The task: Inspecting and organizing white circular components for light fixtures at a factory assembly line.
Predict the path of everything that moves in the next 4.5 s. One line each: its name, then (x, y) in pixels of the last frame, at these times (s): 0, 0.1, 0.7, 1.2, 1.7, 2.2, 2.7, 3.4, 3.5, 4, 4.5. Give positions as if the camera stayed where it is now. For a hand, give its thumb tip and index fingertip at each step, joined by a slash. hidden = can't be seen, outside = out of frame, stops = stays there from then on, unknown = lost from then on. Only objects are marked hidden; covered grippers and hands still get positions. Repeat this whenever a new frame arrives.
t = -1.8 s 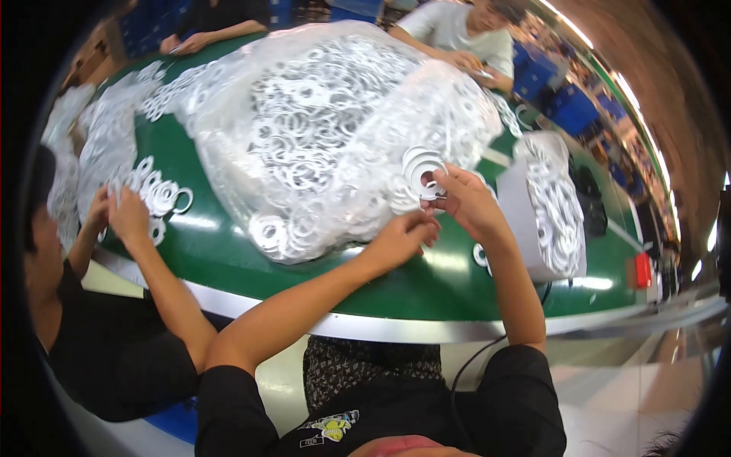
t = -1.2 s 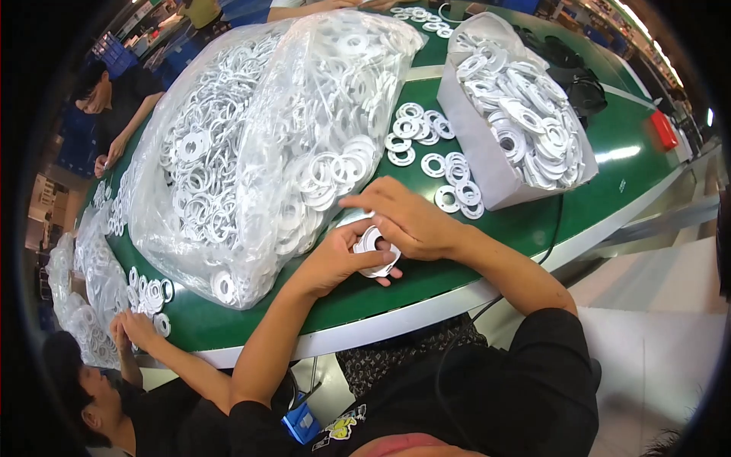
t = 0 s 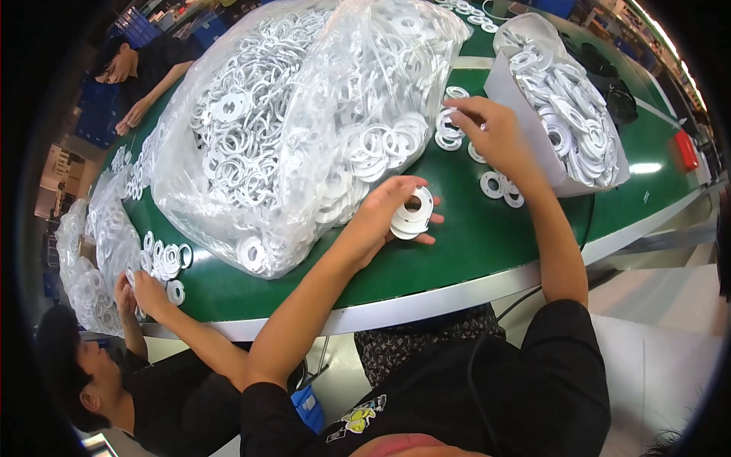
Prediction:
white plastic fixture base plate: (411, 213) (411, 207) (415, 213) (417, 214) (406, 203) (404, 206) (405, 206) (417, 216) (416, 217) (414, 224) (401, 183)
small white flat ring: (451, 121) (432, 166) (368, 156) (418, 206) (408, 192) (409, 194) (411, 194) (420, 209) (420, 210) (418, 217) (409, 188)
thin white retaining ring: hidden hidden hidden (257, 156) (400, 163) (408, 192) (409, 194) (418, 209) (418, 210) (416, 219) (406, 191)
left hand: (411, 184)/(427, 184) (398, 169)/(428, 180) (412, 174)/(430, 181) (413, 170)/(440, 183) (394, 161)/(424, 172) (386, 170)/(416, 178) (398, 178)/(418, 180) (410, 195)/(418, 213) (412, 196)/(414, 212) (411, 199)/(410, 222) (386, 175)/(391, 173)
right hand: (453, 122)/(453, 117) (434, 155)/(434, 152) (349, 159)/(337, 150) (255, 169)/(253, 161) (420, 169)/(419, 155) (435, 219)/(427, 199) (429, 222)/(426, 204) (431, 203)/(432, 200) (429, 206)/(434, 204) (428, 209)/(433, 212) (428, 200)/(428, 204)

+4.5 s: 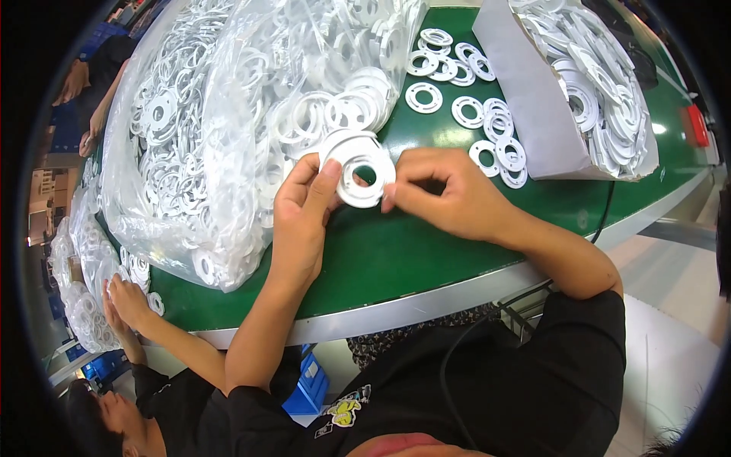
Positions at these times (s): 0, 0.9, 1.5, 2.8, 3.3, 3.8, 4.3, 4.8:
white plastic fixture base plate: (356, 167) (381, 188) (388, 198) (393, 239) (369, 205) hidden hidden hidden
left hand: (334, 161)/(344, 153) (363, 176)/(374, 177) (357, 172)/(373, 174) (373, 195)/(375, 218) (324, 170)/(345, 170) (370, 179)/(376, 183) (257, 186)/(236, 144) (177, 112)/(161, 95)
right hand: (393, 190)/(396, 191) (393, 193)/(395, 199) (394, 192)/(390, 191) (397, 210)/(413, 218) (377, 217)/(386, 229) (424, 132)/(420, 92) (438, 120)/(439, 106) (427, 107)/(430, 101)

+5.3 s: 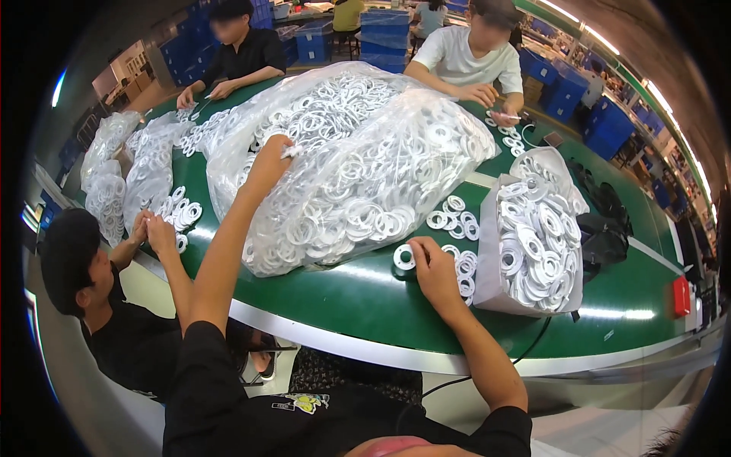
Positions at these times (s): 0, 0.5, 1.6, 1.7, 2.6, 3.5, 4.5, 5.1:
white plastic fixture base plate: (290, 150) (365, 251) (392, 272) (393, 272) (399, 275) (395, 275) (389, 276) (383, 277)
small white flat ring: (405, 257) (396, 252) (395, 271) (395, 269) (401, 271) (397, 269) (392, 270) (387, 272)
left hand: (291, 155)/(289, 139) (358, 224)/(378, 229) (398, 285)/(410, 262) (401, 281)/(405, 264) (403, 249)/(413, 269) (394, 252)/(409, 258) (376, 249)/(404, 264) (379, 261)/(395, 267)
right hand: (414, 245)/(413, 242) (411, 261)/(410, 243) (419, 226)/(403, 217) (369, 194)/(359, 182) (286, 181)/(282, 168) (316, 165)/(312, 163) (396, 291)/(405, 266) (395, 295)/(398, 269)

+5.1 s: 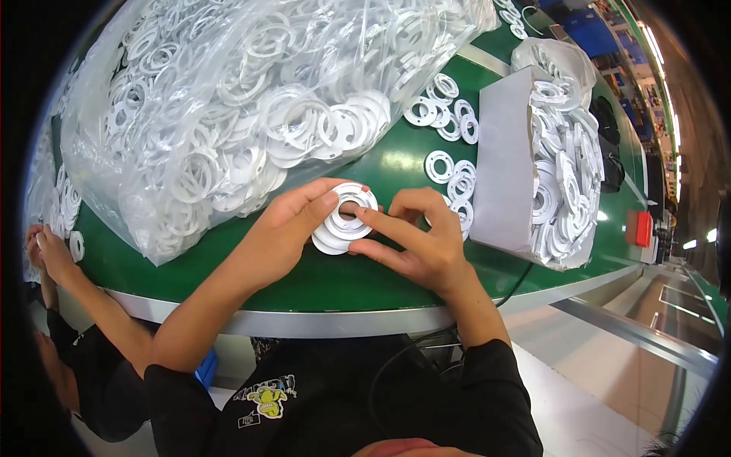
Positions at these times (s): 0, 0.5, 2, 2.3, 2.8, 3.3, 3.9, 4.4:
white plastic fixture base plate: (343, 219) (356, 238) (352, 251) (353, 249) (356, 251) (366, 242) (367, 239) (362, 201)
small white flat ring: (349, 210) (360, 233) (355, 246) (357, 243) (359, 246) (368, 241) (371, 239) (363, 213)
thin white retaining ring: (349, 209) (360, 234) (355, 248) (357, 245) (360, 248) (369, 242) (371, 240) (363, 213)
left hand: (332, 194)/(358, 192) (352, 221)/(361, 223) (351, 227)/(343, 238) (353, 225)/(345, 238) (355, 225)/(346, 236) (369, 225)/(357, 234) (374, 222)/(364, 220) (362, 188)/(369, 188)
right hand: (365, 244)/(370, 210) (377, 225)/(382, 214) (367, 236)/(375, 236) (370, 229)/(374, 230) (371, 235)/(377, 236) (386, 230)/(391, 230) (385, 223)/(395, 235) (384, 225)/(374, 238)

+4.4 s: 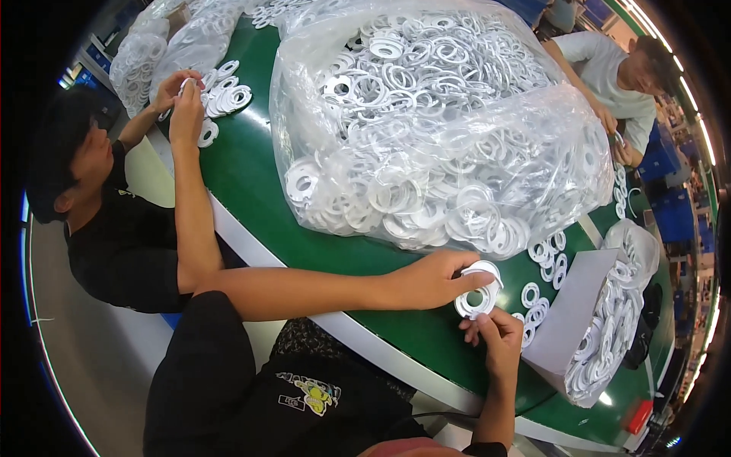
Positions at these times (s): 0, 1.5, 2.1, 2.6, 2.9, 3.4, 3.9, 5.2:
white plastic fixture base plate: (477, 290) (450, 310) (459, 302) (466, 308) (480, 312) (478, 314) (466, 321) (461, 327)
left hand: (490, 282)/(485, 285) (460, 293)/(447, 296) (461, 282)/(445, 290) (464, 295)/(455, 297) (484, 294)/(476, 299) (482, 296)/(481, 302) (474, 303)/(471, 304) (467, 307)/(457, 311)
right hand: (482, 314)/(467, 320) (455, 316)/(451, 307) (466, 315)/(462, 309) (467, 316)/(468, 306) (481, 319)/(478, 309) (482, 317)/(485, 312) (473, 316)/(476, 317) (469, 318)/(472, 322)

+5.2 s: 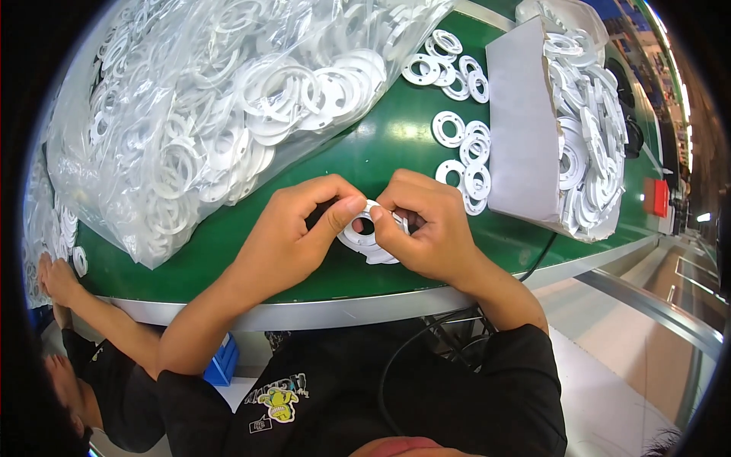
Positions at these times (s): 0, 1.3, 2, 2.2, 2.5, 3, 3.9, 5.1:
white plastic fixture base plate: (372, 233) (366, 227) (372, 188) (368, 205) (365, 206) (465, 134) hidden hidden
left hand: (359, 206)/(357, 216) (359, 201)/(362, 203) (351, 187)/(356, 175) (361, 199)/(361, 201) (358, 204)/(355, 206) (319, 159)/(347, 176) (378, 191)/(372, 189) (371, 127)/(379, 164)
right hand: (375, 216)/(384, 216) (368, 209)/(380, 214) (385, 195)/(388, 183) (376, 213)/(385, 202) (372, 213)/(385, 203) (468, 168)/(449, 135) (426, 156)/(434, 190) (140, 35)/(143, 25)

